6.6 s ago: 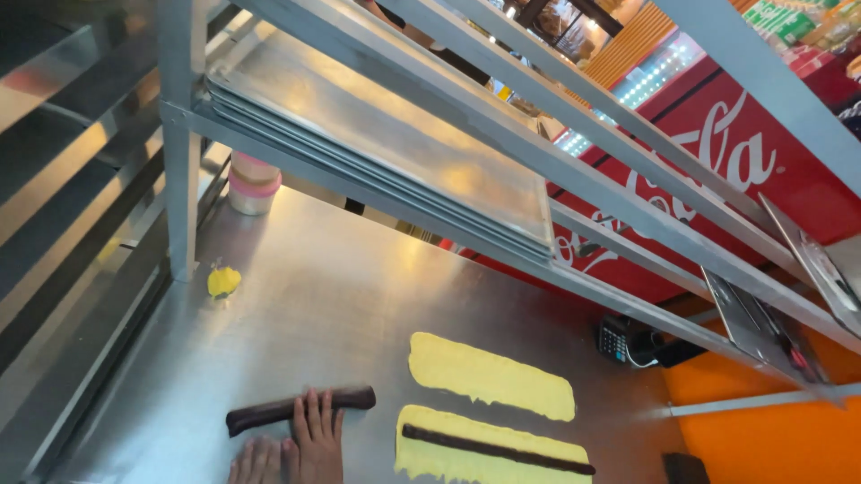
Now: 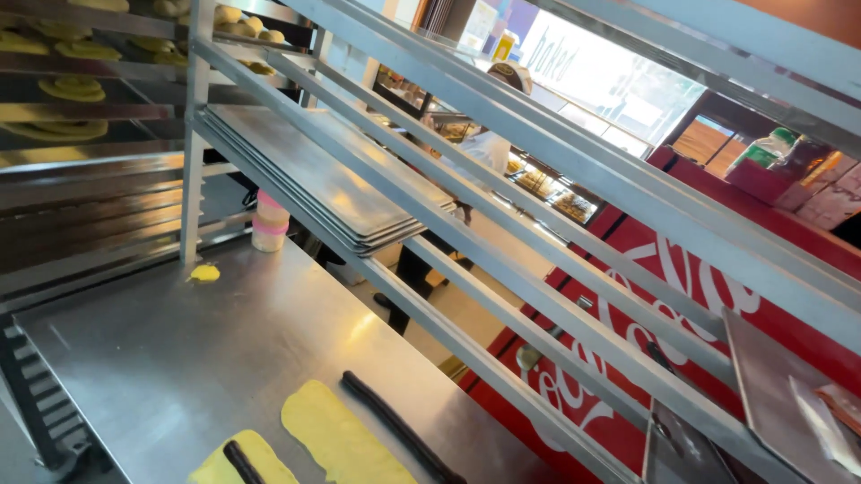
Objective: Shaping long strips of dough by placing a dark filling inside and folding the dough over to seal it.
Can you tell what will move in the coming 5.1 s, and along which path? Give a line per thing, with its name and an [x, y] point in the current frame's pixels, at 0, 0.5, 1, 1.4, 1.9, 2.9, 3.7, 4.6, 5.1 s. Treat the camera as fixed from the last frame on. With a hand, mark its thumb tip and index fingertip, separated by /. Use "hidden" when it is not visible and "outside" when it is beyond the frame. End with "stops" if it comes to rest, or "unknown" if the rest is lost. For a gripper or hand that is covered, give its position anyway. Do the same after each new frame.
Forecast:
dark filling rope: [401, 428] [401, 428] [401, 428] [410, 403] [405, 407] [399, 415] [428, 416] [403, 403] [407, 412]

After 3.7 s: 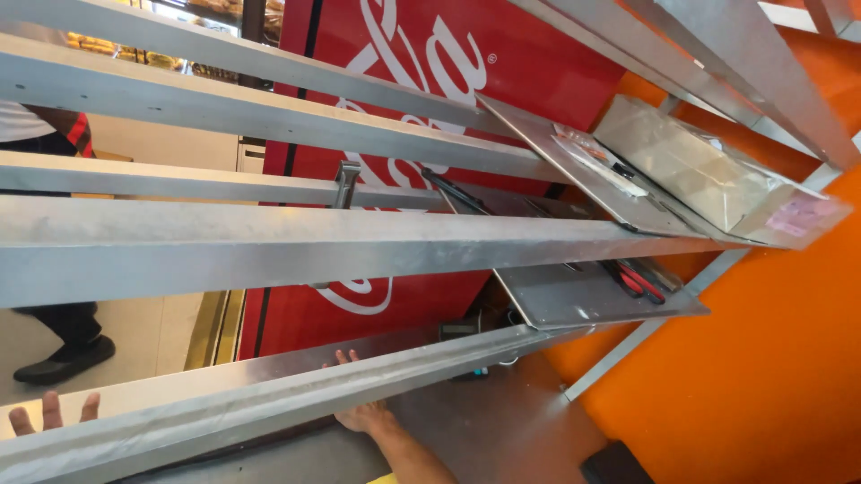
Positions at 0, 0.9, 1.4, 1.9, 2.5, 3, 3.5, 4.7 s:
dark filling rope: [235, 448] outside [201, 477] [240, 481] [231, 482] outside [213, 478] outside
right hand: [330, 394]/[333, 357] outside/[182, 457] outside outside/[386, 464] [355, 461]/[344, 429] outside/[309, 481] outside/[102, 474] outside

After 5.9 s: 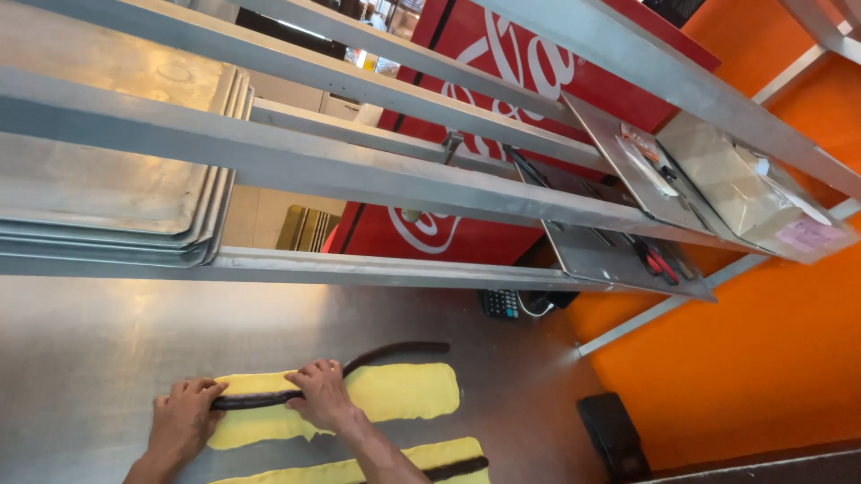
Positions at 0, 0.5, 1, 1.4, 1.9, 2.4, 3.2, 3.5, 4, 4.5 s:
dark filling rope: [334, 375] [327, 382] [336, 386] [332, 403] [353, 400] [351, 402] [328, 396] [322, 399] [339, 396] [327, 397]
left hand: [220, 414]/[226, 390] [218, 415]/[228, 402] [349, 399]/[335, 375] [400, 386]/[385, 361] [425, 417]/[432, 378] [432, 401]/[436, 377] [319, 392]/[317, 358] [351, 389]/[355, 354] [427, 395]/[424, 374] [363, 401]/[357, 379]
right hand: [283, 406]/[282, 380] [256, 412]/[259, 394] [369, 387]/[360, 372] [426, 377]/[416, 360] [472, 392]/[469, 375] [468, 393]/[466, 379] [385, 399]/[389, 377] [459, 394]/[459, 377] stops

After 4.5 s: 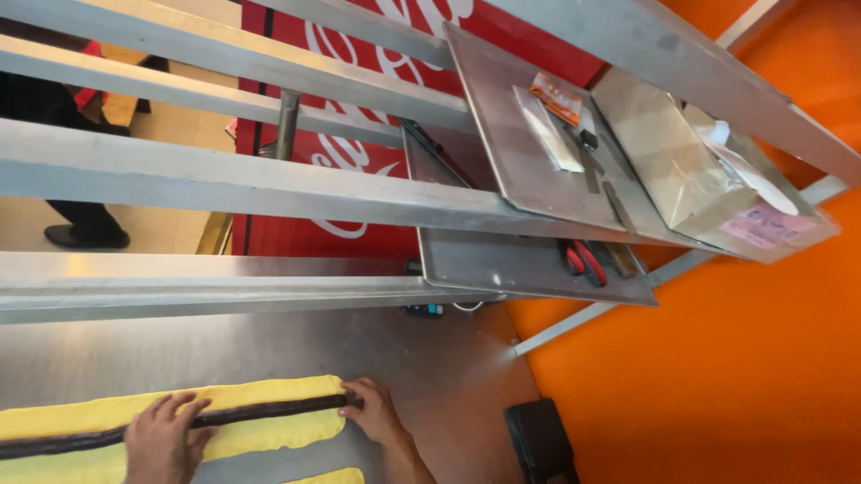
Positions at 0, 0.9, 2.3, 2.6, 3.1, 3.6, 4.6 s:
dark filling rope: [148, 432] [146, 428] [121, 431] [129, 428] [134, 431] [125, 428] [139, 433]
left hand: [215, 428]/[206, 401] [107, 441]/[110, 426] [51, 446]/[52, 439] [69, 444]/[72, 433] outside outside [220, 417]/[237, 396]
right hand: [341, 409]/[340, 393] [219, 429]/[215, 412] [109, 440]/[105, 423] [122, 439]/[125, 422] [52, 458]/[51, 429] outside [305, 421]/[304, 398]

